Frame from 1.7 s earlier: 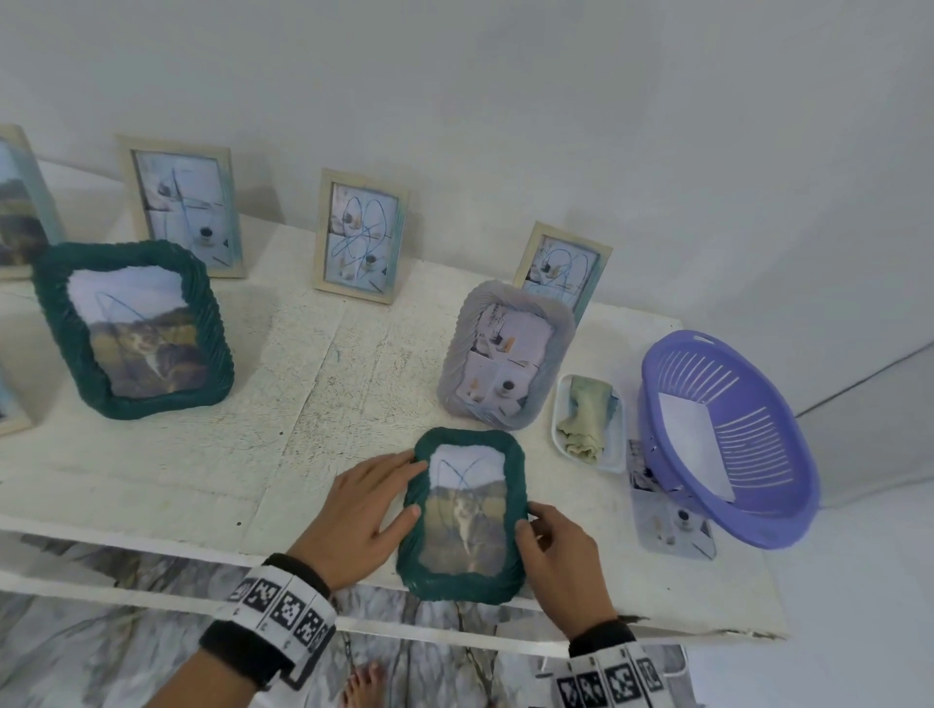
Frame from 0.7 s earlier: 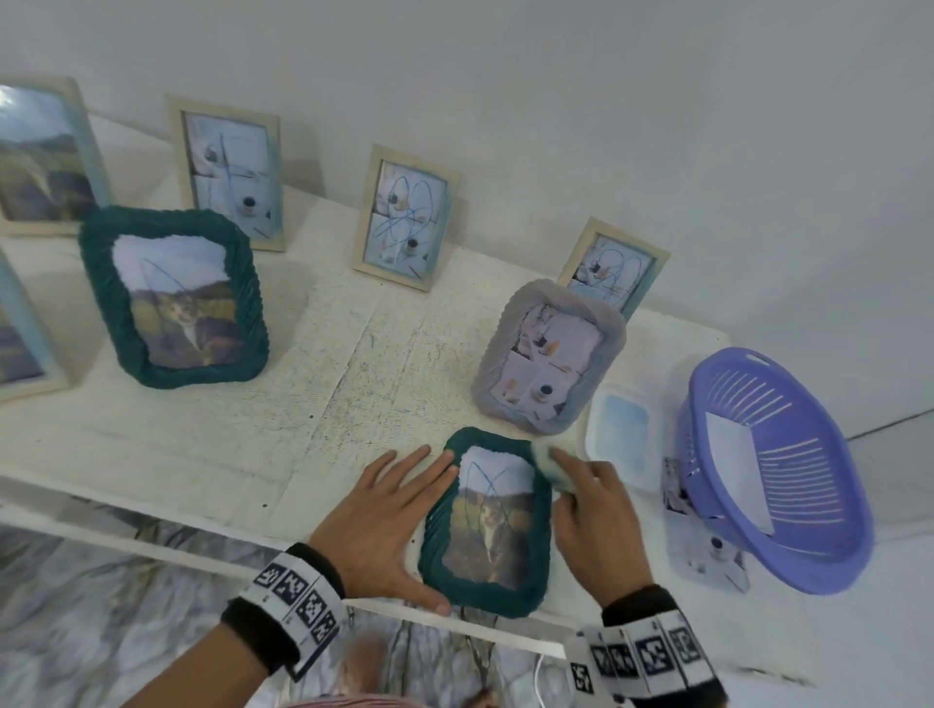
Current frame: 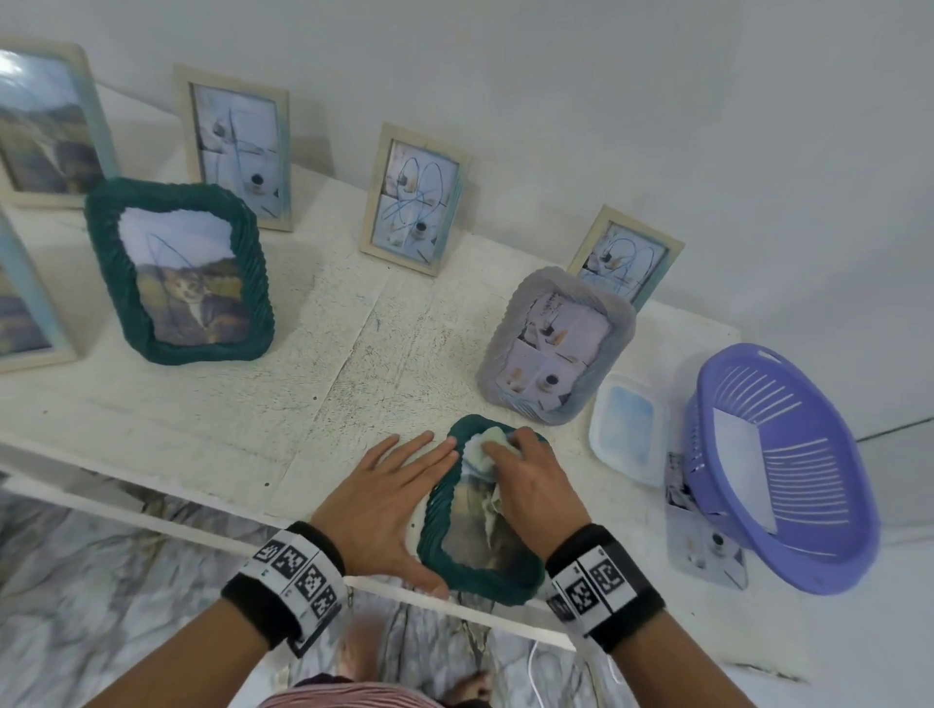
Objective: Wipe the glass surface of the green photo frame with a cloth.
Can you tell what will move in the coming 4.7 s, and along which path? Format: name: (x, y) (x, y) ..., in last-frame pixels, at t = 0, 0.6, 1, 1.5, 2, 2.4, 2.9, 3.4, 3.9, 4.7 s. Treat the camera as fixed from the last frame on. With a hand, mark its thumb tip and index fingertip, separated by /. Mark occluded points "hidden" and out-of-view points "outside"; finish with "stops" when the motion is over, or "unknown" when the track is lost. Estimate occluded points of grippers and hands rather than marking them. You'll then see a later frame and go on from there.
pale green cloth: (486, 451) (478, 457) (480, 462) (476, 503) (475, 510) (508, 461) (513, 458) (514, 466) (490, 504) (506, 531)
right hand: (509, 492)/(486, 462) (480, 487)/(479, 488) (477, 487)/(476, 477) (474, 516)/(463, 508) (482, 532)/(469, 522) (506, 487)/(500, 464) (513, 466)/(509, 451) (518, 473)/(514, 465) (506, 521)/(496, 504) (506, 558)/(499, 540)

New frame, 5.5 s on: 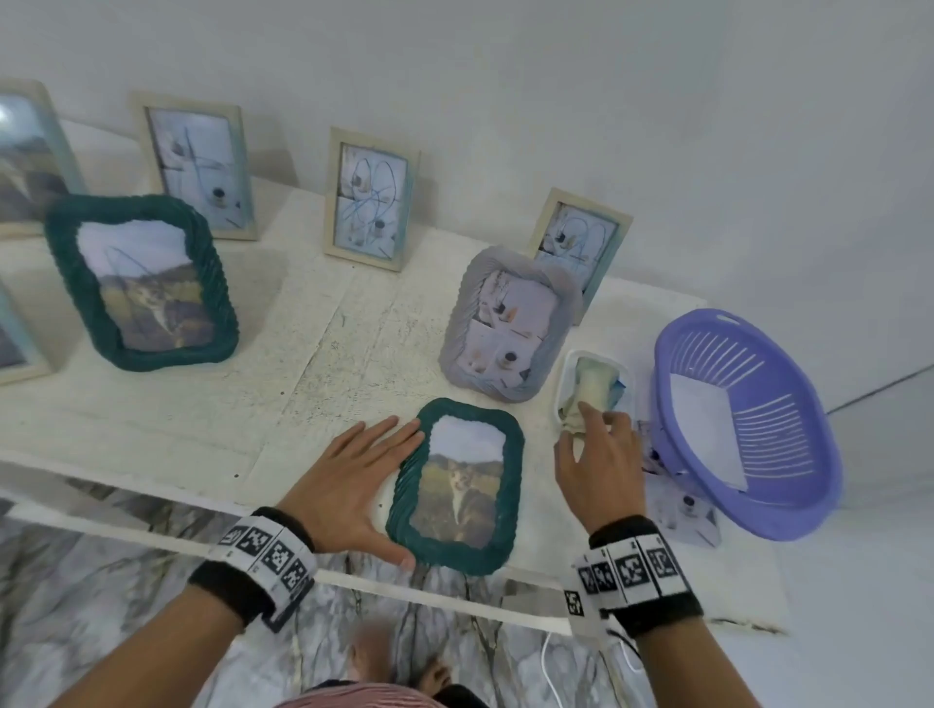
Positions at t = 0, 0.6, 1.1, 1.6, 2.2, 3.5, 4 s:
green photo frame: (458, 486) (485, 502) (508, 473) (433, 443) (342, 294) (360, 280) (360, 280)
green photo frame: (142, 282) (142, 282) (142, 282) (142, 282) (142, 282) (142, 282) (195, 311)
cat photo: (144, 285) (144, 285) (144, 285) (144, 285) (144, 285) (144, 285) (197, 308)
left hand: (419, 561)/(420, 424) (511, 519)/(445, 444) (537, 475)/(500, 420) (469, 442)/(414, 373) (253, 272)/(278, 245) (77, 280)/(37, 230) (98, 283)/(111, 241)
right hand: (568, 438)/(581, 410) (528, 494)/(516, 484) (535, 481)/(533, 452) (488, 437)/(478, 425) (409, 238)/(373, 252) (198, 273)/(225, 243) (250, 296)/(248, 290)

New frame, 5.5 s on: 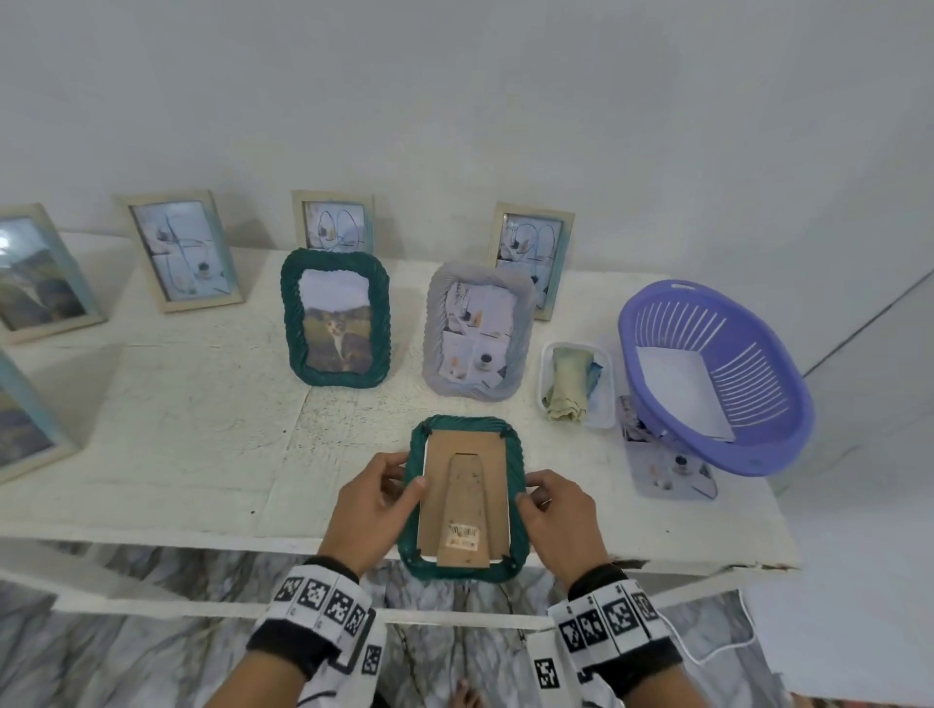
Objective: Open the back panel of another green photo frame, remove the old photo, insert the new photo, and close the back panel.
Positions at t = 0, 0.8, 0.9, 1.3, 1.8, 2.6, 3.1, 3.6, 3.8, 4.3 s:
left hand: (422, 479)/(415, 457) (452, 490)/(419, 429) (452, 488)/(419, 427) (450, 487)/(435, 432) (451, 488)/(434, 435) (456, 498)/(425, 426) (457, 498)/(427, 427) (439, 551)/(413, 435) (429, 555)/(413, 443) (421, 541)/(424, 465)
right hand: (523, 490)/(518, 485) (527, 490)/(516, 476) (528, 492)/(525, 477) (468, 499)/(487, 464) (467, 500)/(487, 467) (524, 541)/(499, 542) (531, 549)/(521, 557) (507, 547)/(478, 524) (500, 541)/(477, 522) (423, 542)/(478, 526)

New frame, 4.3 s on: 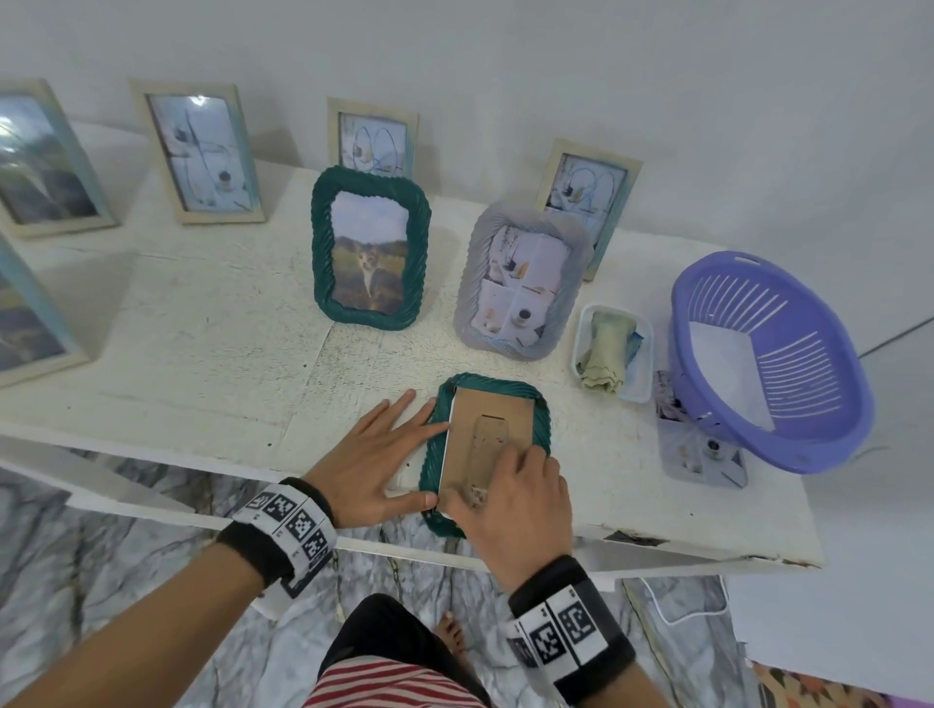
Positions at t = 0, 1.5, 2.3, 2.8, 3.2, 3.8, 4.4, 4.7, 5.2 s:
brown cardboard back panel: (489, 450) (625, 460) stops
cat photo: hidden (490, 448) (533, 430) (592, 442) (569, 430) (672, 423) (707, 452) stops
purple plastic basket: (771, 359) (771, 359) (771, 359) (771, 359) (771, 359) (805, 354) (805, 365) (819, 366) (784, 366)
left hand: (441, 495)/(449, 418) (445, 495)/(449, 415) (453, 494)/(441, 397) (452, 459)/(449, 403) (527, 449)/(530, 399) (637, 432)/(624, 384) (690, 422)/(668, 418) (694, 373)/(692, 380) (709, 380)/(679, 352)
right hand: (444, 496)/(500, 487) (483, 515)/(492, 497) (546, 489)/(544, 446) (625, 497)/(633, 477) (605, 495)/(610, 477) (772, 444)/(782, 413) (761, 466)/(755, 430) (811, 405)/(788, 387) (712, 355)/(711, 322)

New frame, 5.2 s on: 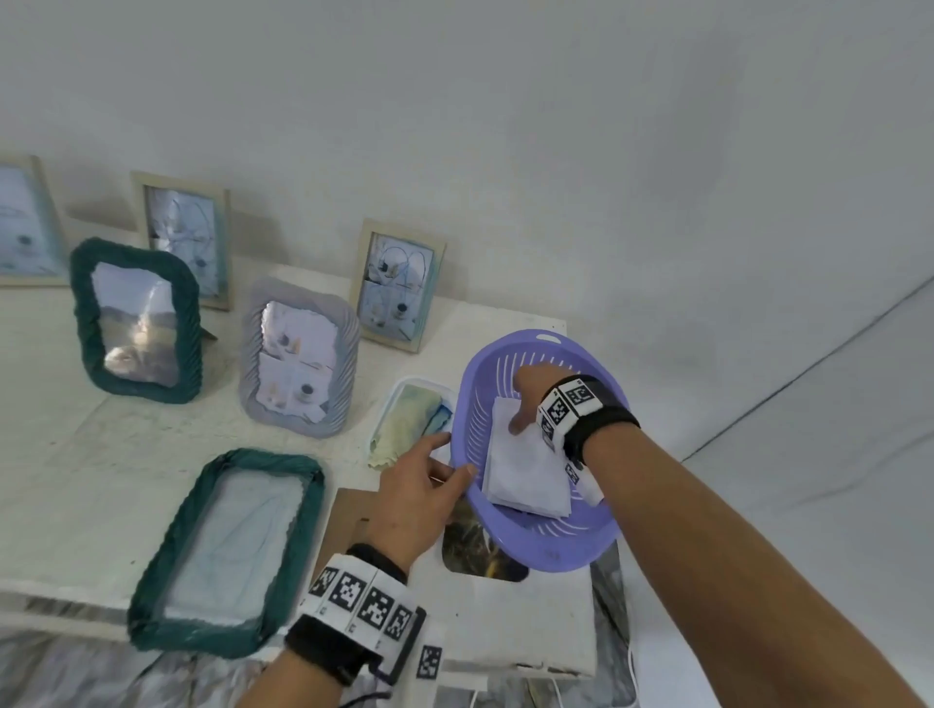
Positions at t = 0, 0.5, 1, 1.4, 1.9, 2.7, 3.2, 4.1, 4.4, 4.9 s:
brown cardboard back panel: (347, 528) (347, 528) (347, 528) (347, 528) (347, 528) (347, 528) (326, 531) (350, 559) (264, 524) (206, 538)
white-backed photo sheet: (525, 460) (524, 451) (496, 430) (311, 481) (223, 534) (238, 542) (236, 542) (236, 542) (236, 542) hidden
left hand: (471, 462)/(454, 431) (472, 460)/(453, 426) (438, 426)/(439, 398) (270, 462)/(275, 452) (189, 515)/(192, 500) (205, 526)/(209, 494) (188, 516)/(196, 484) (187, 547)/(212, 496) (184, 538)/(209, 490) (180, 535)/(205, 495)
right hand: (515, 431)/(521, 397) (526, 400)/(521, 368) (522, 371)/(499, 348) (378, 473)/(385, 445) (276, 522)/(286, 485) (275, 534)/(293, 507) (302, 535)/(324, 523) (337, 569)/(395, 548) (258, 528)/(316, 508) (197, 546)/(266, 511)

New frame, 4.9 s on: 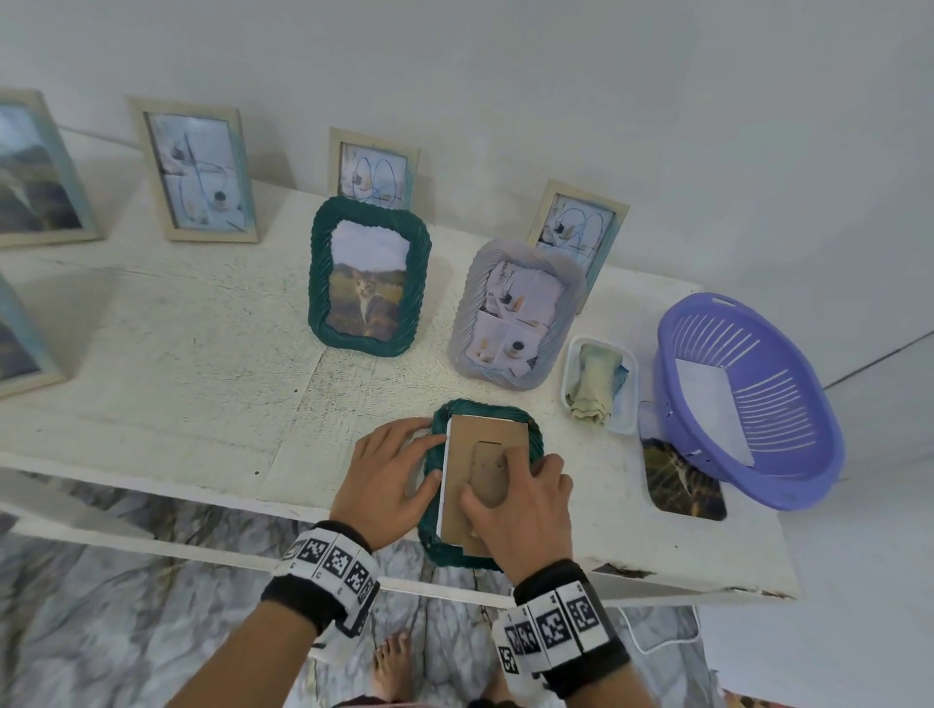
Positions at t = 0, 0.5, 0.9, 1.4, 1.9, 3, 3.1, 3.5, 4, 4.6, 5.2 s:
left hand: (438, 474)/(444, 440) (438, 474)/(444, 440) (436, 473)/(445, 435) (452, 485)/(460, 448) (451, 485)/(459, 447) (491, 523)/(496, 495) (490, 524)/(496, 496) (477, 504)/(498, 488) (433, 550)/(424, 540) (432, 547)/(431, 543) (473, 504)/(480, 461)
right hand: (464, 483)/(506, 456) (455, 484)/(501, 457) (458, 485)/(502, 460) (526, 510)/(517, 503) (541, 570)/(518, 555) (532, 560)/(525, 551) (533, 560)/(525, 555) (494, 570)/(502, 537) (485, 582)/(493, 539) (487, 582)/(493, 540) (490, 567)/(499, 537)

